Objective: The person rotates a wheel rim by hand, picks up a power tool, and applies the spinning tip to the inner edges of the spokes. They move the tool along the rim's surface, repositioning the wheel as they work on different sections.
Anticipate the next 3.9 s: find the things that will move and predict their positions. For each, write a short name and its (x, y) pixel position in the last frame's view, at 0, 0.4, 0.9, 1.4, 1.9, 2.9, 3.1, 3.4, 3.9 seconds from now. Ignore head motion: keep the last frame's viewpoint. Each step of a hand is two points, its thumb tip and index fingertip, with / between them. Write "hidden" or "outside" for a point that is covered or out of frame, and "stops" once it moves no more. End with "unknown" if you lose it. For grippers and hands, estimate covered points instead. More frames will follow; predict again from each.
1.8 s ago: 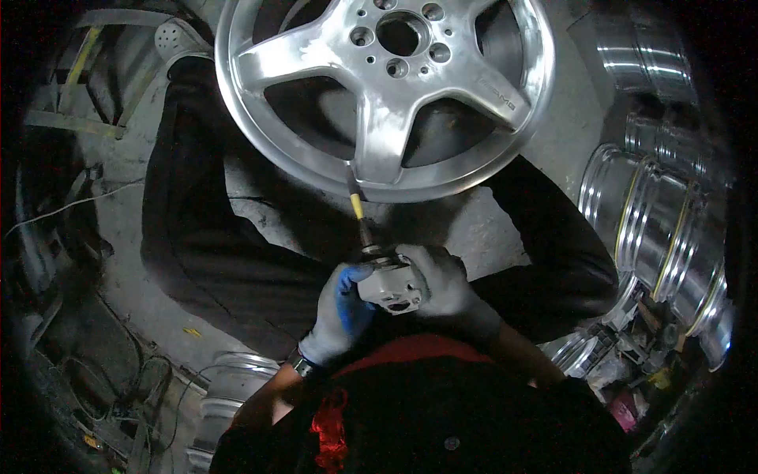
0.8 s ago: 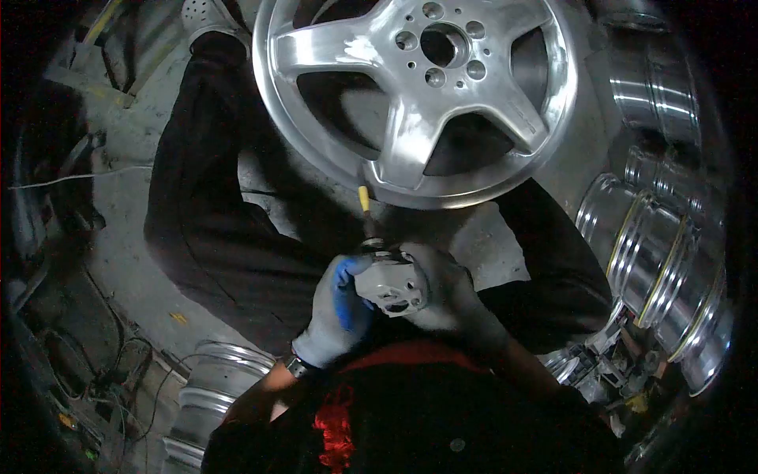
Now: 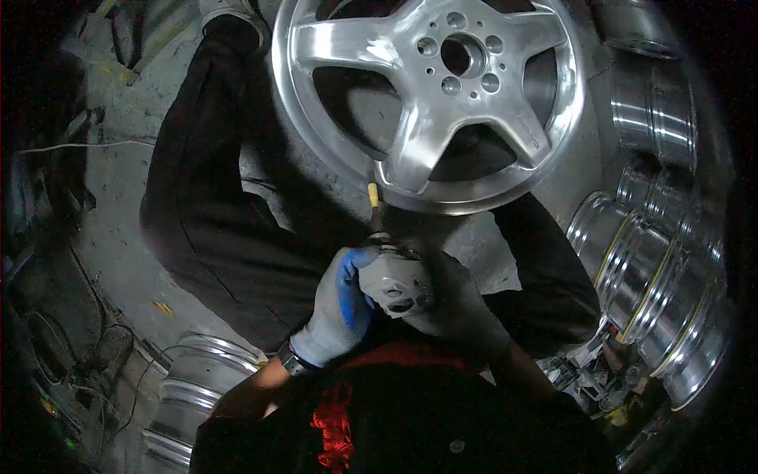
angle grinder with yellow-banded sanding tip: (393, 278) (396, 274) (399, 270) (400, 266) (395, 268) (403, 270) (416, 257) (410, 266) (396, 273)
left hand: (372, 264)/(382, 252) (363, 251)/(382, 245) (365, 242)/(389, 238) (370, 244)/(387, 234) (359, 240)/(384, 235) (368, 244)/(391, 240) (384, 241)/(398, 231) (378, 247)/(395, 238) (363, 246)/(390, 238)
right hand: (400, 302)/(405, 249) (400, 294)/(413, 242) (401, 289)/(413, 239) (406, 278)/(415, 234) (397, 291)/(408, 236) (412, 277)/(411, 239) (416, 271)/(427, 219) (412, 283)/(422, 232) (416, 267)/(410, 246)

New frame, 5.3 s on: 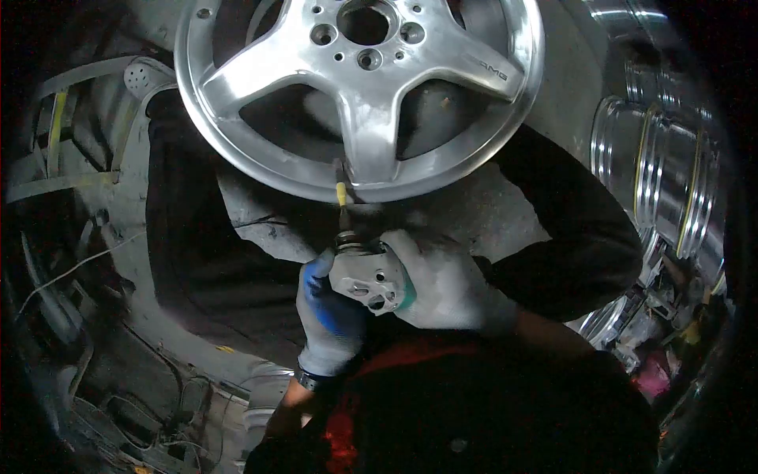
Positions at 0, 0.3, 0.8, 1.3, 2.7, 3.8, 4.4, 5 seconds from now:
angle grinder with yellow-banded sanding tip: (368, 275) (329, 273) (322, 267) (322, 266) (346, 279) (351, 279) (342, 288) (365, 296)
left hand: (316, 254)/(348, 236) (279, 254)/(308, 236) (271, 247)/(300, 229) (269, 250)/(297, 233) (301, 259)/(325, 244) (301, 260)/(324, 243) (294, 277)/(317, 258) (321, 285)/(347, 267)
right hand: (384, 286)/(386, 239) (361, 281)/(359, 235) (355, 269)/(358, 237) (354, 272)/(361, 238) (374, 286)/(375, 244) (375, 282)/(373, 238) (377, 287)/(365, 247) (398, 286)/(384, 253)

